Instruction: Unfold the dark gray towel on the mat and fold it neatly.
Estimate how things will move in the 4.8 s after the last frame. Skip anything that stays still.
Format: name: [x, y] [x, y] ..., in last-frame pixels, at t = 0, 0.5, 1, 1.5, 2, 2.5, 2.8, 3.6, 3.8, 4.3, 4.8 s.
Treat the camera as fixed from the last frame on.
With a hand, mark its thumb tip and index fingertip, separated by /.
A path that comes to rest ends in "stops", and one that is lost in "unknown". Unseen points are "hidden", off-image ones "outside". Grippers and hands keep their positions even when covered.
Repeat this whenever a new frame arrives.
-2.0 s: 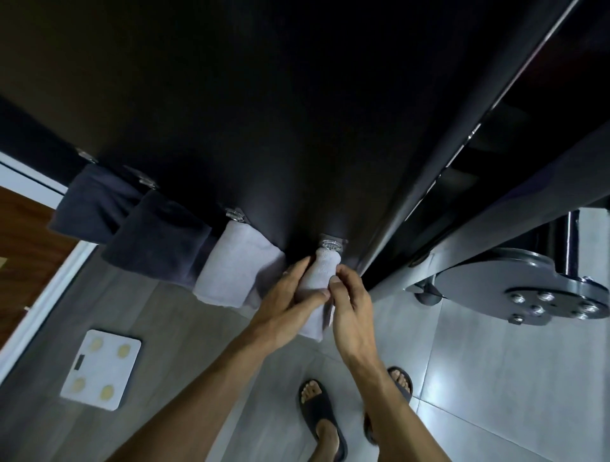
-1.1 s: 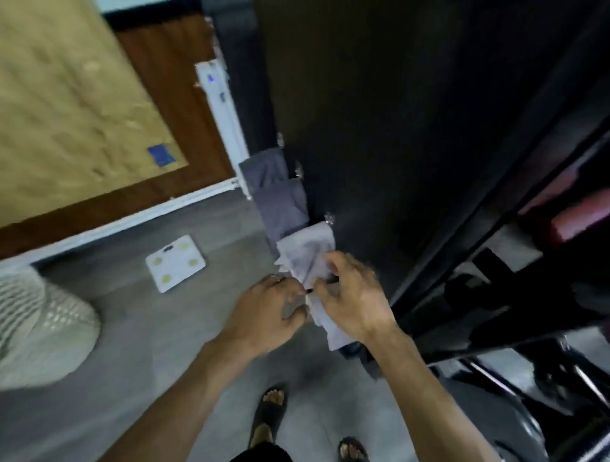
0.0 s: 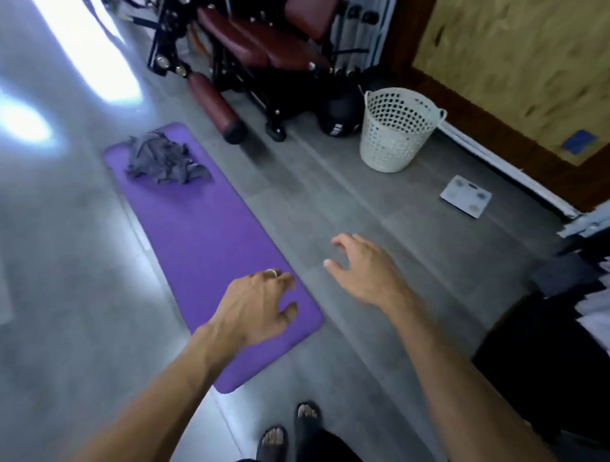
dark gray towel with white logo: [174, 165] [174, 165] [174, 165] [174, 165] [174, 165] [174, 165] [171, 171] [203, 186] [208, 192] [227, 230] [225, 224]
left hand: [297, 302]/[294, 284] [110, 302]/[110, 290] outside outside [44, 110]/[49, 111] [119, 152]/[122, 148] [136, 153]/[136, 138] [165, 161]/[165, 160] [173, 161]/[174, 162] [180, 229]/[198, 216] [190, 200]/[194, 202]
right hand: [326, 261]/[333, 245] [130, 259]/[140, 243] outside outside/[8, 101] [77, 95]/[86, 94] [139, 139]/[142, 134] [144, 145]/[145, 143] [174, 161]/[176, 164] [178, 172]/[182, 175] [203, 231]/[217, 225] [211, 231]/[215, 224]

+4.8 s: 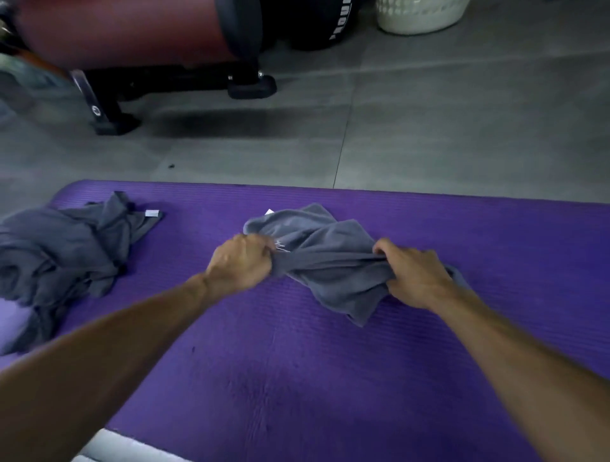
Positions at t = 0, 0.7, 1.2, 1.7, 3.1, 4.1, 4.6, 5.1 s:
dark gray towel with white logo: [334, 262] [368, 278] [390, 308] [426, 267] [409, 342] [464, 322] [427, 284] [427, 285]
left hand: [263, 248]/[273, 249] [254, 246]/[256, 241] [353, 345]/[351, 278] [353, 253]/[359, 255] [505, 334]/[516, 306] [516, 281]/[502, 240] [593, 299]/[584, 279] [528, 389]/[542, 385]
right hand: [389, 274]/[377, 253] [459, 218]/[416, 218] [422, 339]/[462, 315] outside/[609, 325] outside outside outside outside

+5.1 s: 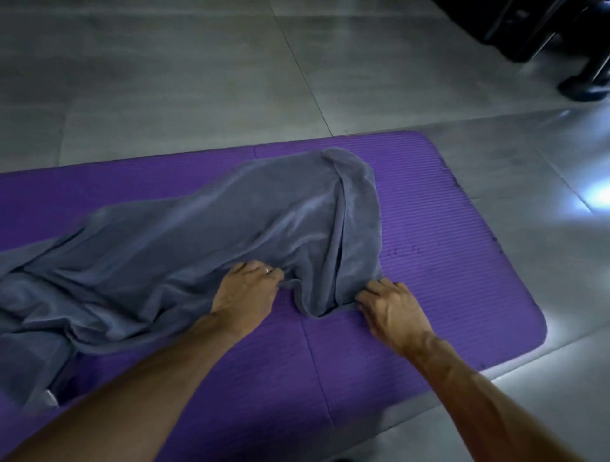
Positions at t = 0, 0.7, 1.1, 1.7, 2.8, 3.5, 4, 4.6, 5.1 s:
dark gray towel with white logo: [210, 243] [200, 269] [194, 280] [154, 312] outside outside outside outside outside
left hand: [268, 299]/[273, 291] [77, 397]/[97, 344] [21, 400]/[26, 388] outside outside outside outside outside outside
right hand: [365, 308]/[364, 309] [186, 359]/[197, 327] [135, 377]/[128, 369] outside outside outside outside outside outside

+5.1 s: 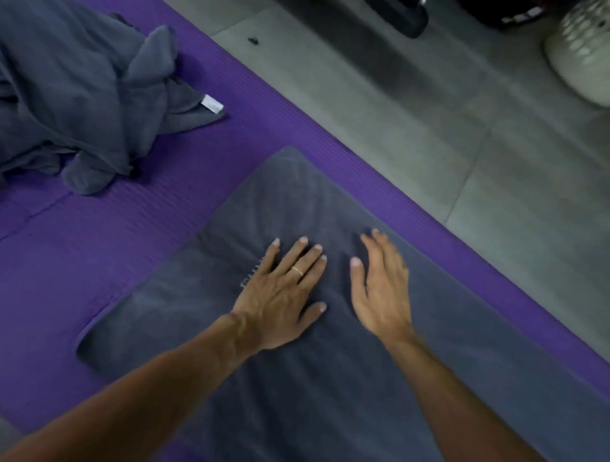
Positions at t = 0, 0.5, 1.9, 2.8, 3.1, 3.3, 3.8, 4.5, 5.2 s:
dark gray towel with white logo: [353, 371] [400, 418] [558, 446] outside outside outside [468, 458] [354, 374] [323, 349]
left hand: [320, 306]/[314, 262] [383, 356]/[390, 313] outside outside outside outside [560, 367]/[566, 376] [319, 185]/[338, 193] [217, 189]/[266, 186]
right hand: [355, 259]/[363, 238] [418, 315]/[418, 289] outside outside outside outside outside [228, 324]/[229, 328] [123, 342]/[123, 361]

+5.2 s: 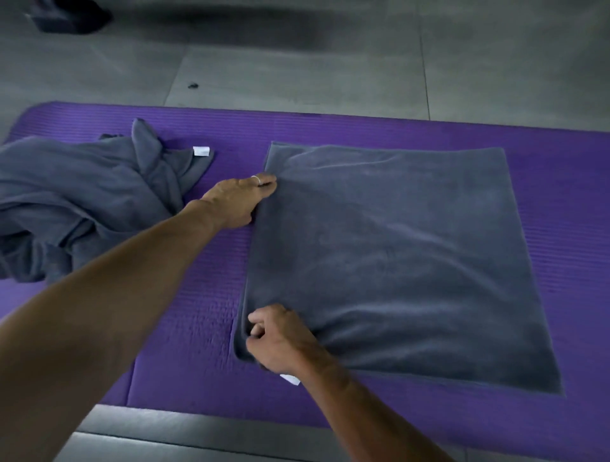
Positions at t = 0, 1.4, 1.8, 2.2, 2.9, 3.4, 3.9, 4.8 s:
dark gray towel with white logo: [391, 262] [378, 256] [377, 259] [368, 258] [376, 247] [381, 249] [387, 254] [409, 250]
left hand: [244, 206]/[275, 182] [398, 345]/[394, 308] [416, 357]/[405, 303] [426, 312]/[412, 269] [338, 168]/[325, 142] [399, 192]/[378, 159] [413, 205]/[388, 161] [544, 262]/[525, 261]
right hand: [258, 334]/[268, 339] [497, 375]/[489, 360] [506, 370]/[507, 355] [509, 329]/[528, 304] [390, 214]/[389, 188] [426, 185]/[425, 160] [470, 175]/[469, 149] [526, 201]/[514, 175]

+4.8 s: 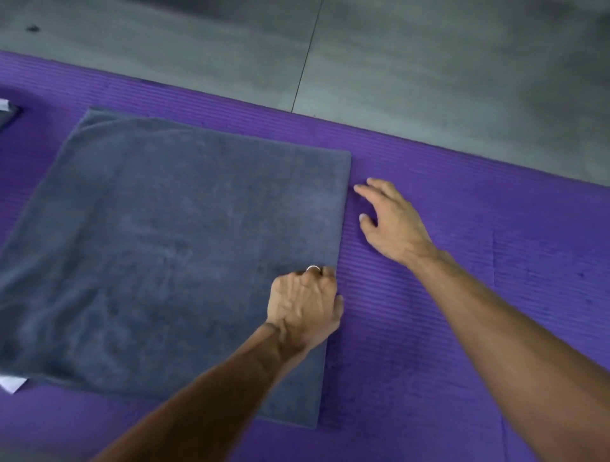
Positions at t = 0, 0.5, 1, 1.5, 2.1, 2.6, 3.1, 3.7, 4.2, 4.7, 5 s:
dark gray towel with white logo: [186, 252] [157, 258] [134, 253] [102, 254] [104, 248] [82, 235] [95, 236] [150, 242] [163, 243] [199, 271] [208, 258]
left hand: [343, 284]/[328, 280] [255, 271]/[258, 250] [123, 281]/[115, 289] outside [70, 250]/[51, 223] [113, 253]/[95, 221] [175, 286]/[142, 245] [129, 338]/[134, 321] [100, 309]/[96, 299] [104, 279]/[124, 261] [105, 241]/[123, 225]
right hand: [362, 215]/[357, 185] [316, 195]/[309, 195] [216, 152]/[220, 149] [61, 131]/[68, 130] [64, 226]/[55, 202] [114, 216]/[108, 198] [174, 177]/[176, 144] [292, 212]/[295, 200] [265, 280]/[251, 260] [273, 221]/[274, 227] [275, 205]/[281, 204]

